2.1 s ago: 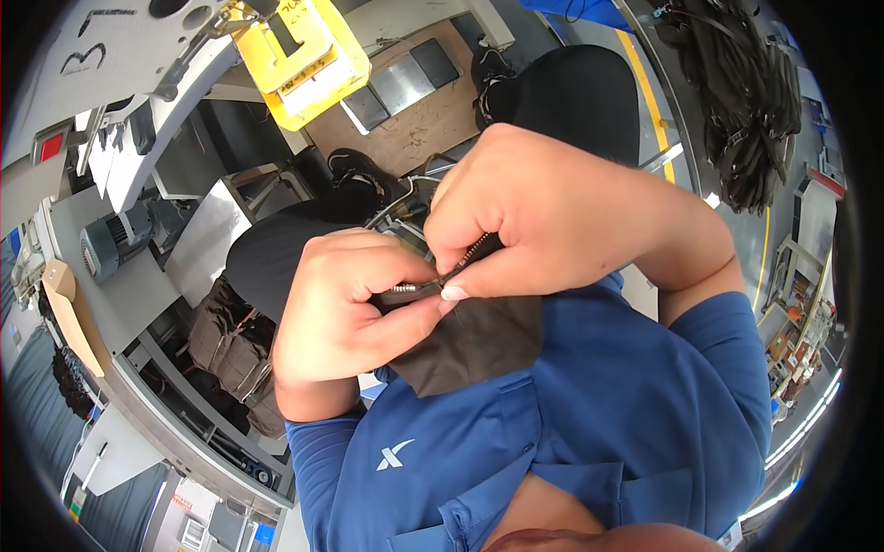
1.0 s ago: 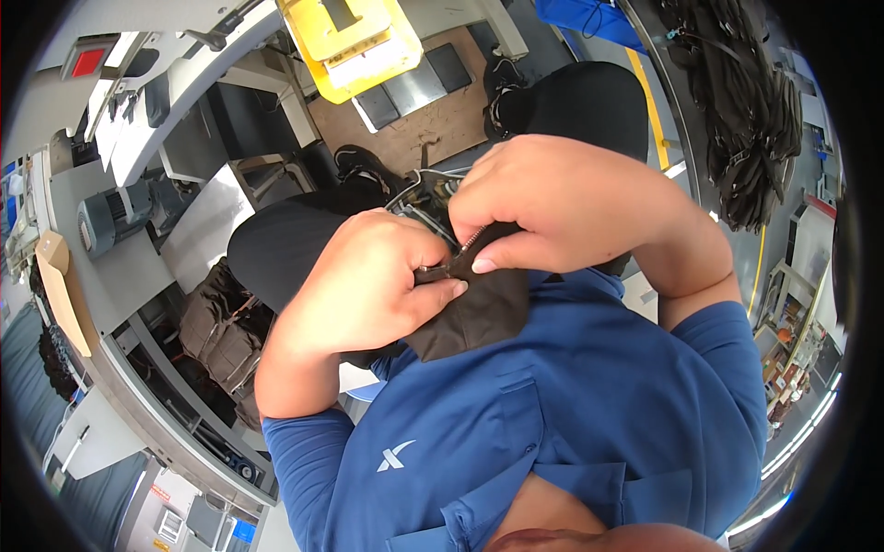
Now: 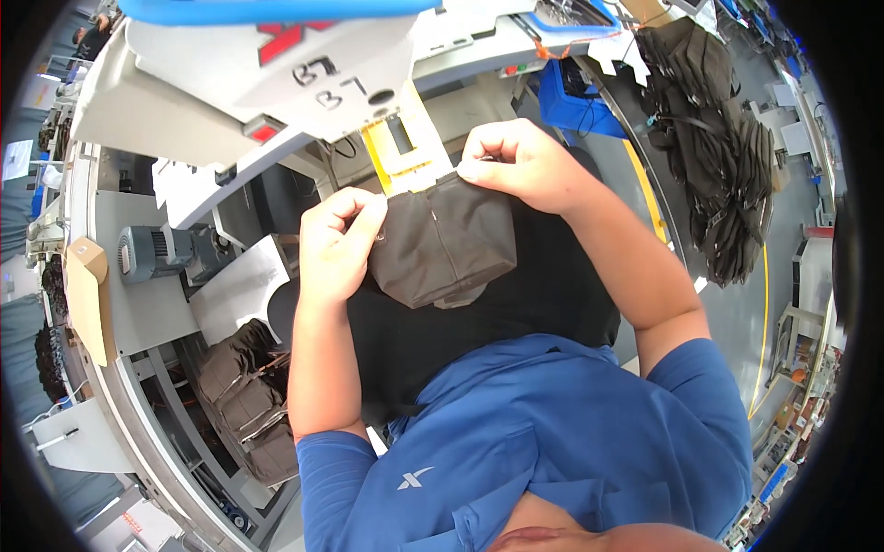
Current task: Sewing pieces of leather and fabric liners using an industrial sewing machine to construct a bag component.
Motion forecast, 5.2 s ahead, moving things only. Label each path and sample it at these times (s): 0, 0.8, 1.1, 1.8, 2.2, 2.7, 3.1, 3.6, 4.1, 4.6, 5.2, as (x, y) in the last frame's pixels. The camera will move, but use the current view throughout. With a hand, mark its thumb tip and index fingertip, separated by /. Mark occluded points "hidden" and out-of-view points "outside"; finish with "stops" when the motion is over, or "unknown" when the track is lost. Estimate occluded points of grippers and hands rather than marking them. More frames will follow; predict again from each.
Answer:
dark brown zippered fabric bag: (442, 244) (426, 202) (430, 200) (434, 207) (433, 209) (431, 216) (450, 222) (433, 220) (432, 177) (414, 170) (413, 191)
left hand: (382, 203)/(386, 215) (347, 173)/(339, 147) (349, 173)/(339, 152) (359, 186)/(354, 178) (348, 177)/(343, 171) (335, 165)/(331, 161) (318, 166)/(315, 162) (334, 176)/(333, 178) (328, 178)/(329, 197) (363, 174)/(360, 192) (395, 223)/(376, 253)
right hand: (461, 174)/(473, 183) (435, 117)/(440, 129) (437, 112)/(442, 126) (452, 128)/(448, 80) (448, 118)/(437, 98) (445, 117)/(429, 107) (421, 130)/(411, 140) (409, 138)/(418, 155) (410, 141)/(420, 154) (410, 142)/(421, 154) (442, 198)/(486, 210)

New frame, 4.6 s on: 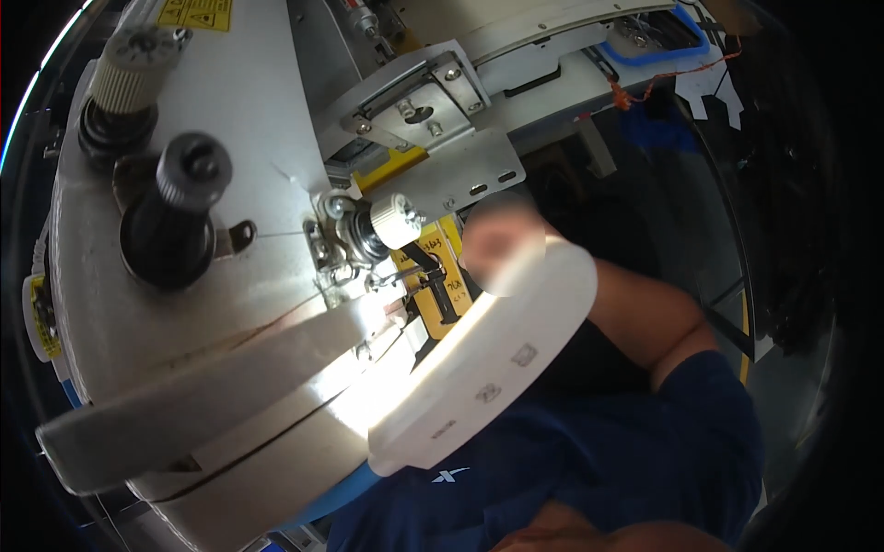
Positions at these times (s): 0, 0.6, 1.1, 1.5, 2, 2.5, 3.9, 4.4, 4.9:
dark brown zippered fabric bag: (467, 297) (466, 324) (468, 330) (466, 325) (467, 325) (470, 312) (484, 316) (472, 325) (474, 320)
left hand: (417, 291)/(418, 301) (452, 338)/(435, 362) (452, 344)/(434, 368) (453, 347)/(429, 370) (466, 361)/(433, 350) (465, 361)/(451, 335) (482, 354)/(479, 336) (457, 365)/(436, 373) (447, 349)/(428, 376)
right hand: (463, 263)/(477, 268) (495, 329)/(539, 340) (496, 318)/(539, 336) (488, 302)/(522, 318) (501, 348)/(527, 319) (515, 355)/(518, 339) (523, 356)/(510, 348) (508, 302)/(549, 311) (515, 290)/(551, 310)

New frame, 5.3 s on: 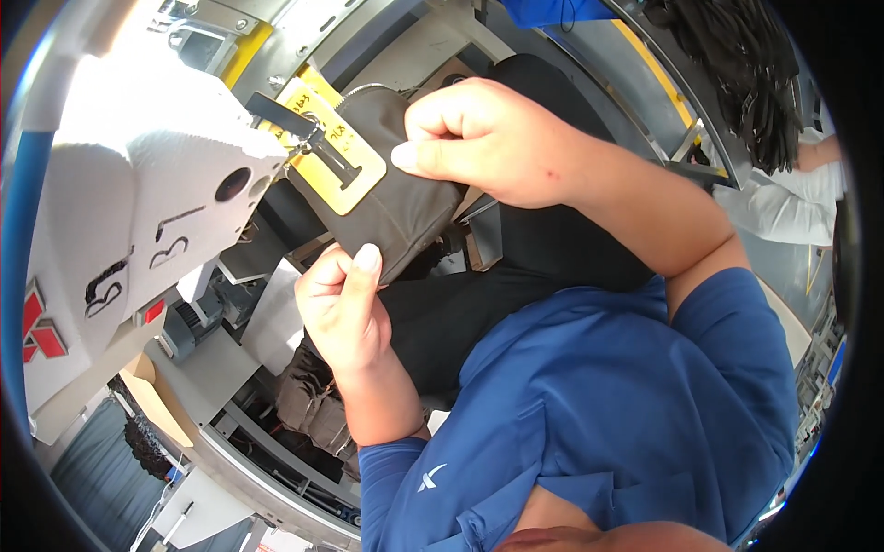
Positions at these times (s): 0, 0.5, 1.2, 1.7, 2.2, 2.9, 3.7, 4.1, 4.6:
dark brown zippered fabric bag: (387, 196) (386, 194) (392, 195) (408, 207) (432, 197) (409, 220) (405, 214) (423, 198) (441, 180)
left hand: (370, 246)/(364, 291) (379, 246)/(368, 293) (388, 244)/(379, 282) (346, 198)/(325, 218) (344, 180)/(336, 175) (350, 191)/(352, 184) (321, 234)/(331, 213) (330, 227)/(319, 205) (348, 141)/(352, 142)
right hand: (401, 160)/(461, 159) (408, 153)/(466, 160) (377, 126)/(434, 132) (360, 104)/(385, 85) (380, 89)/(392, 105) (369, 155)/(387, 154) (375, 161)/(389, 155) (410, 131)/(410, 132) (429, 33)/(413, 24)

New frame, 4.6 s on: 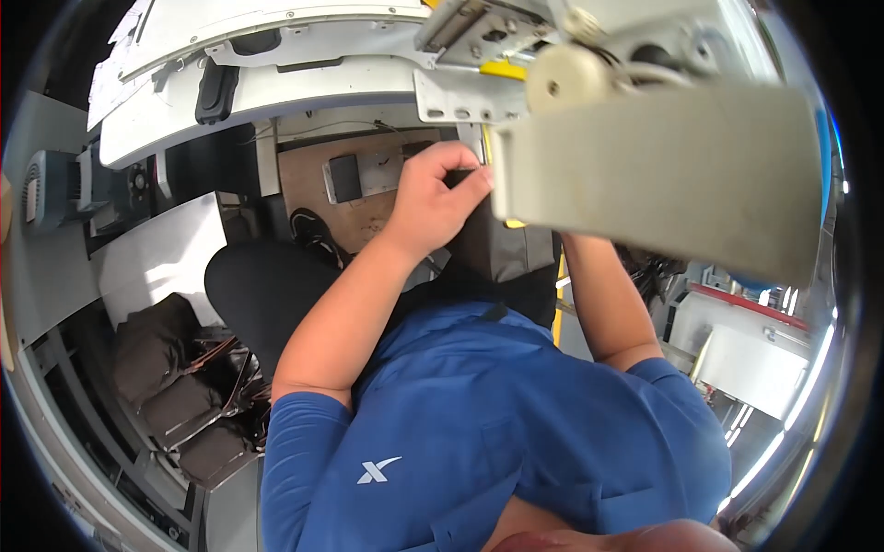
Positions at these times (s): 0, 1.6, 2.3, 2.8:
dark brown zippered fabric bag: (500, 237) (503, 278) stops
left hand: (489, 175)/(481, 175) (488, 209)/(481, 200) (491, 193)/(472, 202) (493, 191)/(473, 202)
right hand: (546, 152)/(537, 134) (601, 157)/(594, 140) (585, 170)/(576, 154) (576, 173)/(566, 157)

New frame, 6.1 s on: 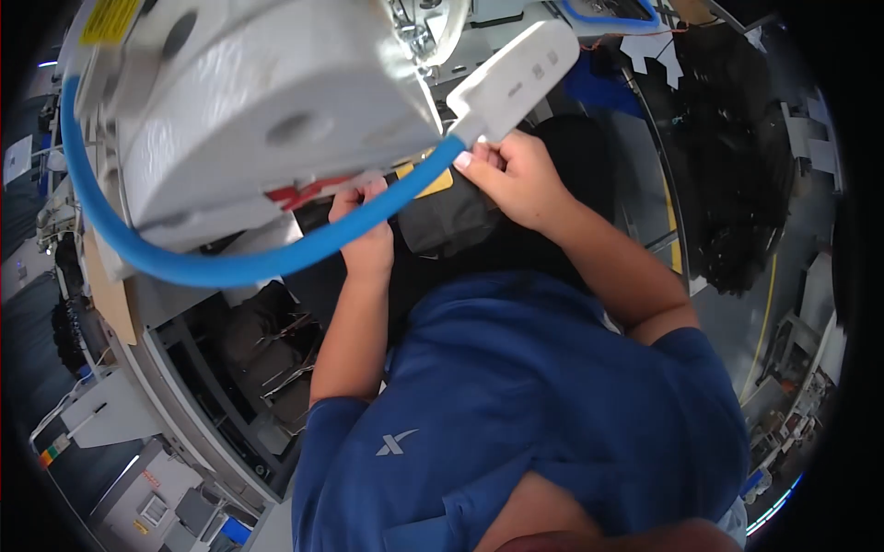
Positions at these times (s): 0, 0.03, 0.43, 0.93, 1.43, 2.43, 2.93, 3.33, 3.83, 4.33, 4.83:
dark brown zippered fabric bag: (445, 210) (447, 210) (433, 190) (439, 182) (472, 187) (503, 189) (389, 196) (328, 203) (313, 221) (315, 211) (316, 209)
left hand: (377, 186)/(375, 186) (382, 191)/(388, 202) (425, 230)/(415, 258) (355, 172)/(374, 177) (455, 200)/(472, 190) (429, 224)/(460, 176) (391, 198)/(392, 172) (383, 184)/(383, 180) (385, 193)/(391, 183) (373, 187)/(371, 184) (377, 177)/(377, 173)
right hand: (454, 162)/(483, 170) (459, 175)/(490, 185) (462, 203)/(498, 219) (496, 115)/(484, 126) (460, 164)/(445, 159) (456, 216)/(452, 189) (475, 146)/(468, 123) (472, 156)/(462, 137) (464, 172)/(462, 151) (472, 171)/(473, 150) (478, 174)/(477, 149)

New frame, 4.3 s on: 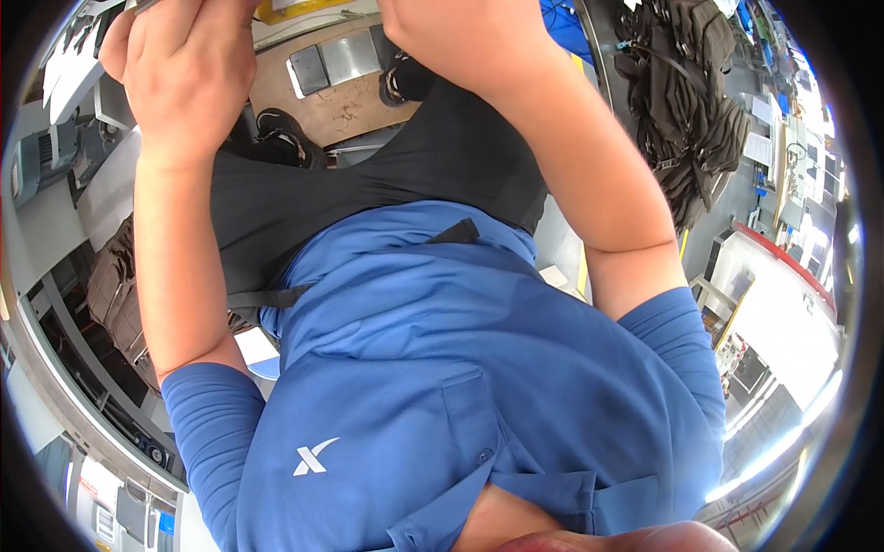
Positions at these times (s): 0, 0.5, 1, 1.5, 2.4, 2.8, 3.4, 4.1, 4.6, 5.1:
dark brown zippered fabric bag: (141, 4) (144, 1) (141, 4) outside outside outside outside outside outside outside
left hand: (234, 1)/outside outside outside outside outside outside outside outside outside (229, 5)/(221, 3)

